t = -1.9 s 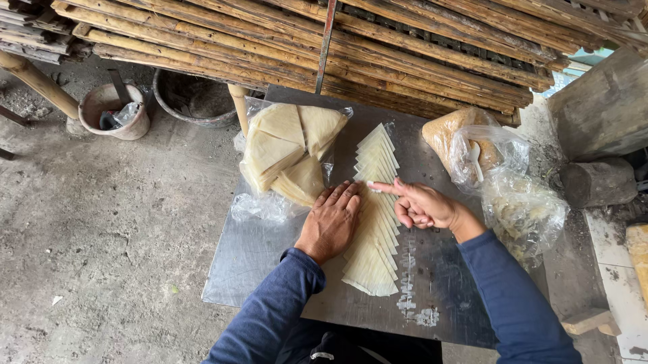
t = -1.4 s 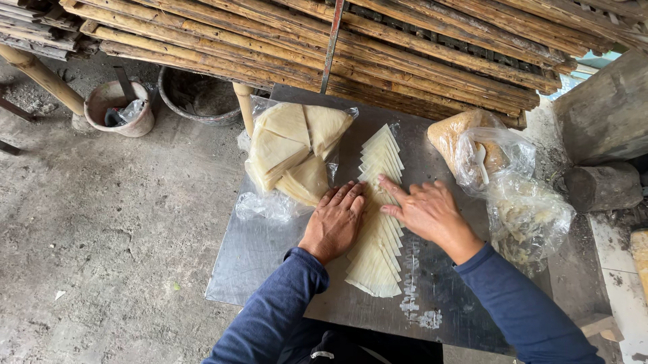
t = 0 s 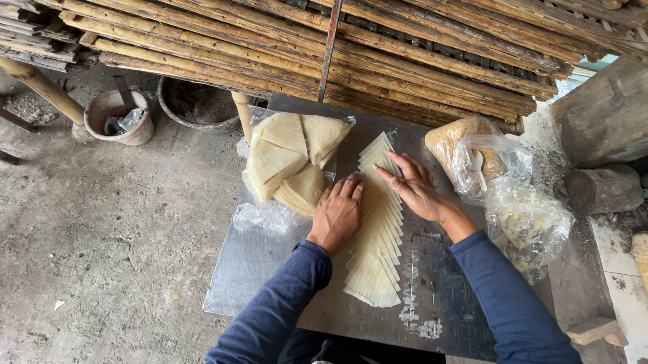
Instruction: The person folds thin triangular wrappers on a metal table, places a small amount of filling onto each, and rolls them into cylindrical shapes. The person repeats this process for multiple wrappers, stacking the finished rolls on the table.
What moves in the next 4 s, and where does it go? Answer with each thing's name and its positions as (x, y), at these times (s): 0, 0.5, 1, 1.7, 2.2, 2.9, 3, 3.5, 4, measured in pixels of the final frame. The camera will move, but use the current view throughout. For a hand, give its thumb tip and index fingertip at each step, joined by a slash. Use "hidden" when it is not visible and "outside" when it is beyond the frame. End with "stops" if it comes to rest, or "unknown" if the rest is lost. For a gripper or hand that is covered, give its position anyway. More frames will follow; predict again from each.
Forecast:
right hand: (393, 183)/(377, 168) (389, 190)/(383, 164) (384, 191)/(377, 172) (382, 170)/(387, 144) (505, 257)/(499, 233) (533, 253)/(516, 230) (530, 257)/(509, 235) (529, 255)/(506, 232) (443, 223)/(432, 201)

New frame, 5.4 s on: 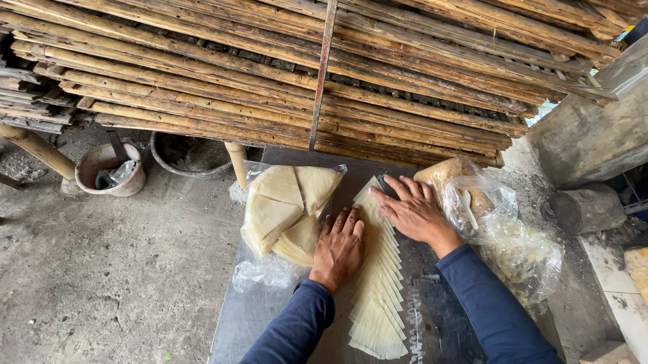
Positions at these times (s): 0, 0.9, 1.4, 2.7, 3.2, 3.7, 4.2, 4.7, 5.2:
right hand: (381, 208)/(372, 192) (381, 201)/(387, 177) (378, 217)/(390, 178) (378, 198)/(381, 178) (392, 214)/(389, 201) (385, 237)/(383, 214) (372, 217)/(368, 199) (369, 199)/(370, 178) (382, 220)/(387, 200)

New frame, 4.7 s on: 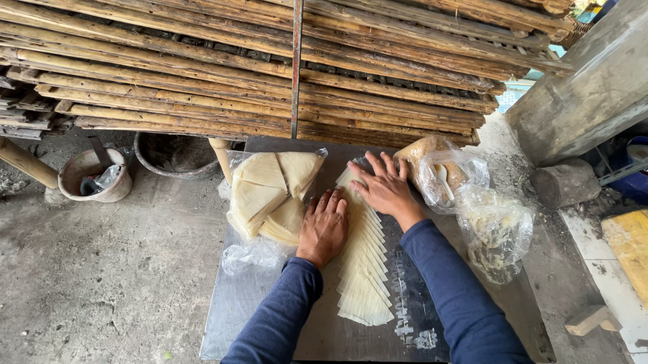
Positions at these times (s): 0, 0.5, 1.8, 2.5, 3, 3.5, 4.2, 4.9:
white plastic spoon: (443, 179) (443, 179) (443, 179) (443, 179) (441, 176) (455, 168) (459, 174) (380, 296)
left hand: (346, 213)/(342, 201) (344, 213)/(342, 201) (341, 311)/(341, 298) (342, 311)/(339, 303) (342, 309)/(332, 297) (342, 306)/(335, 302) (338, 306)/(333, 298) (337, 305)/(332, 302)
right hand: (352, 183)/(353, 163) (365, 202)/(370, 183) (369, 331)/(363, 301) (399, 303)/(397, 276) (441, 191)/(451, 181) (460, 173)/(460, 168) (477, 184)/(475, 179) (409, 304)/(407, 294)

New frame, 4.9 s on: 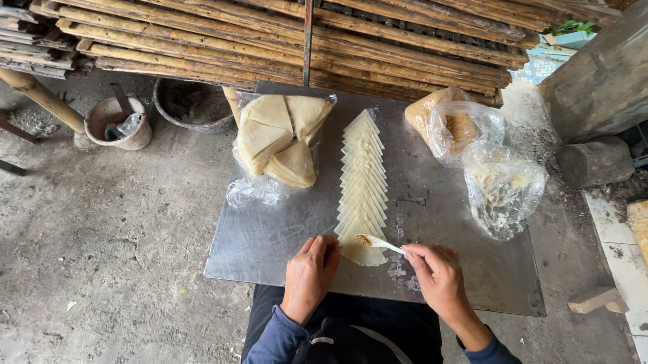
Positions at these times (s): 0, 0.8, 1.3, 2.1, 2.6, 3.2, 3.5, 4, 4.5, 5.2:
white plastic spoon: (379, 243) (468, 181) (461, 126) (483, 139) (379, 241) (372, 245) (421, 212) (465, 130) stops
left hand: (337, 248)/(332, 244) (335, 250)/(332, 244) (337, 250)/(334, 245) (336, 251)/(333, 244) (336, 251)/(334, 244) (334, 249)/(334, 242) (333, 248)/(332, 241) (336, 252)/(336, 244) (339, 252)/(336, 245) (354, 256)/(350, 243)
right hand: (408, 256)/(407, 246) (496, 205)/(492, 202) (475, 134)/(473, 135) (509, 154)/(506, 149) (409, 252)/(407, 245) (400, 263)/(397, 255) (450, 231)/(452, 229) (478, 147)/(481, 126) (382, 271)/(382, 259) (384, 258)/(382, 246)

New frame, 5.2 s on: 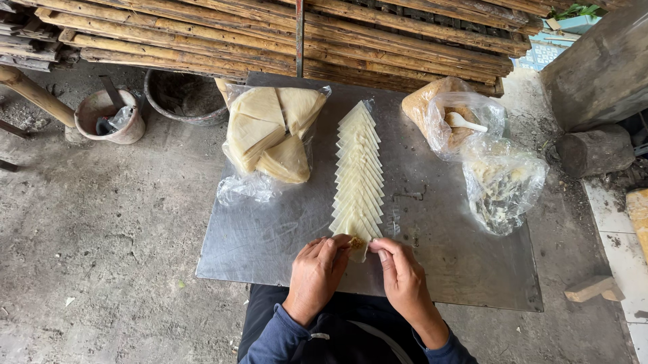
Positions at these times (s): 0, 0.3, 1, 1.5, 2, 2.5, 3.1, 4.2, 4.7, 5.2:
thin pastry wrapper: (357, 242) (358, 242) (355, 235) (352, 237) (352, 234) (354, 234) (355, 228) (354, 230) (352, 226) (352, 224)
left hand: (349, 251)/(345, 238) (347, 250)/(347, 236) (342, 254)/(350, 241) (340, 258)/(346, 243) (347, 251)/(345, 241) (348, 240)/(347, 231) (347, 229)/(344, 224) (348, 233)/(346, 228) (349, 230)/(347, 227) (350, 229)/(346, 222)
right hand: (380, 252)/(378, 240) (370, 251)/(374, 236) (360, 258)/(358, 245) (356, 263)/(352, 249) (358, 256)/(354, 244) (363, 236)/(360, 230) (361, 234)/(362, 226) (357, 241)/(359, 236) stops

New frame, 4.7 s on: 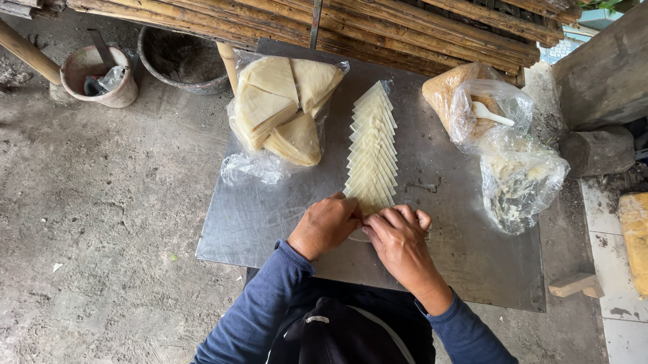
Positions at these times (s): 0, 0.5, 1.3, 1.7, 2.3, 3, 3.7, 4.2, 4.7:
thin pastry wrapper: (362, 217) (363, 215) (365, 211) (365, 204) (370, 197) (381, 207) (374, 242) (369, 308) hidden
left hand: (359, 221)/(356, 217) (360, 219)/(355, 212) (359, 217)/(357, 204) (357, 219)/(356, 190) (359, 221)/(357, 186) (363, 217)/(363, 184) (375, 248)/(374, 245) (339, 248)/(333, 242) (343, 230)/(336, 216)
right hand: (365, 229)/(367, 222) (367, 229)/(368, 222) (369, 220)/(369, 210) (374, 225)/(373, 204) (379, 210)/(379, 189) (392, 213)/(383, 202) (386, 253)/(388, 238) (377, 309)/(375, 300) (362, 252)/(359, 246)

